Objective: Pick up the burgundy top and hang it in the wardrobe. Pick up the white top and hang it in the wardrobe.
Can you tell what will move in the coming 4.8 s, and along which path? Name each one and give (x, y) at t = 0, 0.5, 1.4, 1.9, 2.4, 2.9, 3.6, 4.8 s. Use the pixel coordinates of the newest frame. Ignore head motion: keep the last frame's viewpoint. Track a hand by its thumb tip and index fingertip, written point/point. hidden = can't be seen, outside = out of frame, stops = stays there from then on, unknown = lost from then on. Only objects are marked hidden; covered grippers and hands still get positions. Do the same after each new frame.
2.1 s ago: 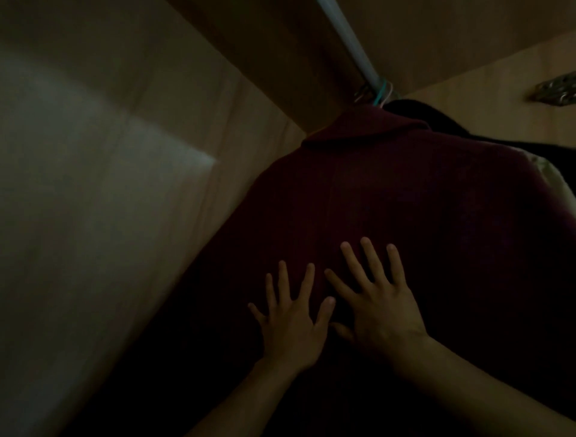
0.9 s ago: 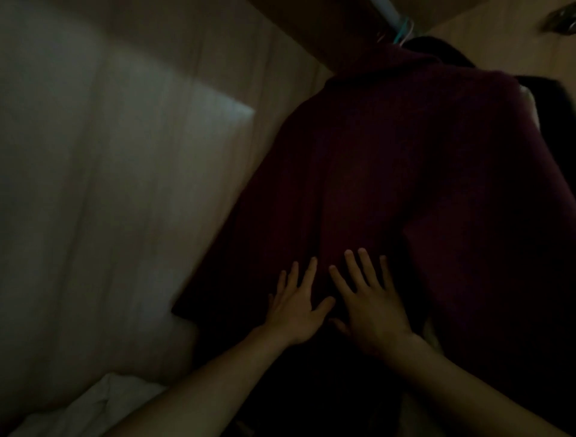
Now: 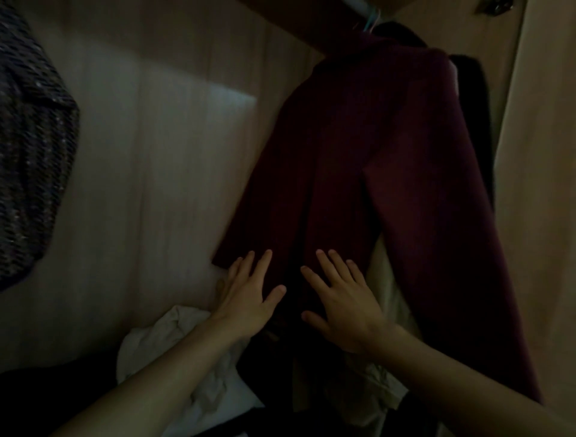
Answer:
left hand: (283, 283)/(268, 247) (348, 389)/(309, 318) unknown
right hand: (301, 309)/(304, 260) (373, 408)/(371, 317) outside unknown

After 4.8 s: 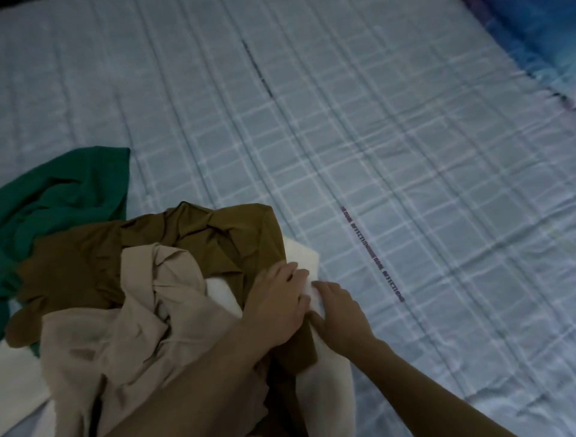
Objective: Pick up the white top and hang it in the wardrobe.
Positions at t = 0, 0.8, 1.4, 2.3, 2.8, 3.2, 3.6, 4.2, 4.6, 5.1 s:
white fleece top on a purple hanger: (320, 369) (319, 390) outside hidden hidden hidden hidden hidden hidden hidden
left hand: (308, 289)/(307, 266) (305, 288)/(313, 259) (415, 299)/(439, 235) unknown
right hand: (307, 305)/(313, 280) (305, 294)/(305, 272) (485, 326)/(482, 279) unknown

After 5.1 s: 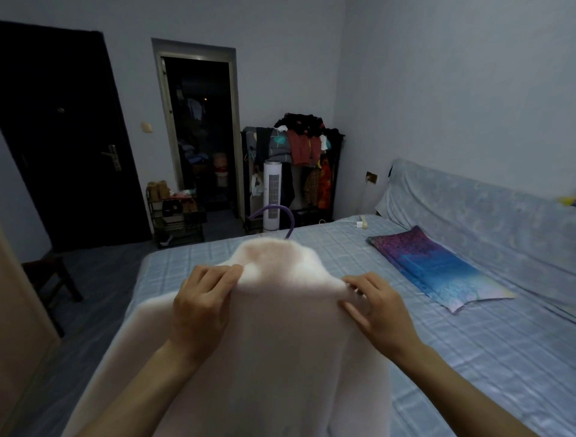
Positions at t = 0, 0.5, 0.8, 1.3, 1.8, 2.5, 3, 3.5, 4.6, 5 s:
white fleece top on a purple hanger: (270, 351) (268, 356) (271, 360) (272, 366) (295, 362) (279, 362) (272, 375) (273, 368) (256, 406) outside
left hand: (226, 282)/(234, 269) (214, 288)/(219, 274) (212, 293)/(218, 279) (214, 302)/(219, 288) (230, 304)/(236, 288) (227, 301)/(235, 284) (234, 313)/(242, 300) (246, 305)/(256, 292) (242, 328)/(233, 323) (187, 351)/(192, 335)
right hand: (343, 304)/(344, 286) (365, 307)/(364, 306) (363, 311)/(362, 304) (373, 332)/(366, 325) (381, 296)/(371, 289) (323, 307)/(322, 290) (311, 302)/(314, 312) (299, 296)/(295, 286) (275, 335)/(283, 319) (264, 347)/(270, 326)

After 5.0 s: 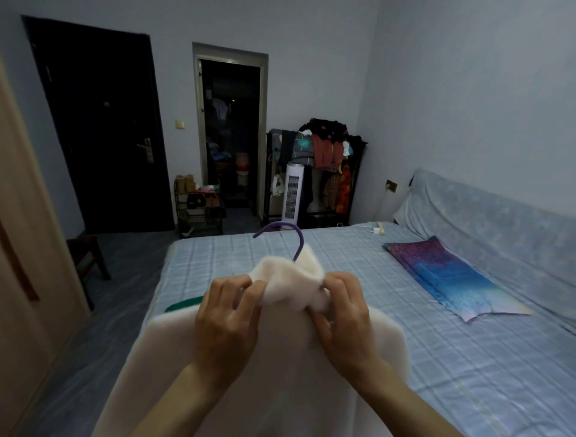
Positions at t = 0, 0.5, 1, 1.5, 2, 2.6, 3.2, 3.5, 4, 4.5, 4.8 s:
white fleece top on a purple hanger: (279, 365) (285, 429) outside hidden hidden hidden hidden hidden hidden hidden hidden
left hand: (255, 294)/(258, 283) (240, 342)/(250, 323) outside unknown
right hand: (312, 300)/(319, 283) (320, 330)/(318, 314) outside unknown

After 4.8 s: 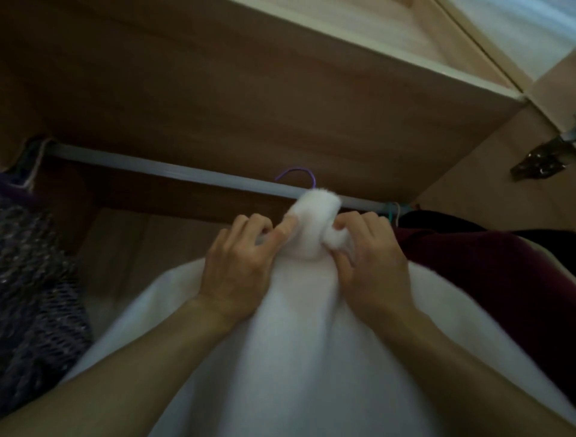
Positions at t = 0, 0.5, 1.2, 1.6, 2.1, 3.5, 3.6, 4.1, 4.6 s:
white fleece top on a purple hanger: (301, 333) (321, 302) (372, 317) (416, 335) (427, 367) (422, 397) (421, 398) (451, 389) (458, 416)
left hand: (268, 243)/(289, 214) (289, 231)/(304, 205) (342, 260)/(330, 231) (398, 276)/(363, 244) (390, 304)/(349, 277) (352, 426)/(313, 374) (345, 420)/(302, 371) (424, 436)/(371, 390) outside
right hand: (335, 250)/(337, 228) (344, 228)/(341, 215) (372, 244)/(366, 232) (381, 287)/(371, 246) (392, 341)/(381, 286) (405, 416)/(397, 353) (407, 416)/(399, 353) (420, 424)/(412, 364) outside

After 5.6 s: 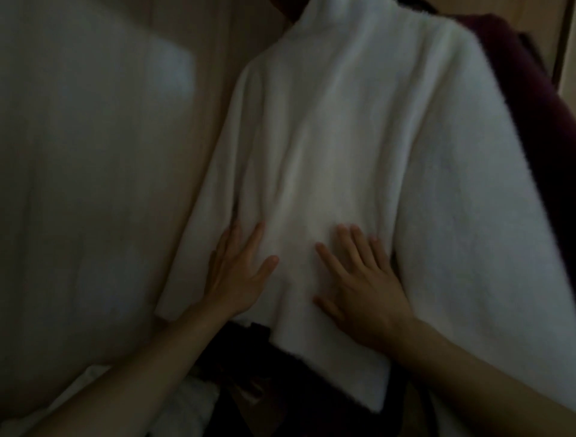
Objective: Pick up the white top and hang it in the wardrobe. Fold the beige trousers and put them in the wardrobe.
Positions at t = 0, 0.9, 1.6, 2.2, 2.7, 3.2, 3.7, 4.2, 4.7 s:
white fleece top on a purple hanger: (342, 189) (398, 215) (398, 215) (398, 215) hidden hidden hidden hidden hidden
left hand: (275, 254)/(258, 221) outside/(324, 382) unknown
right hand: (313, 294)/(320, 241) outside/(393, 355) unknown

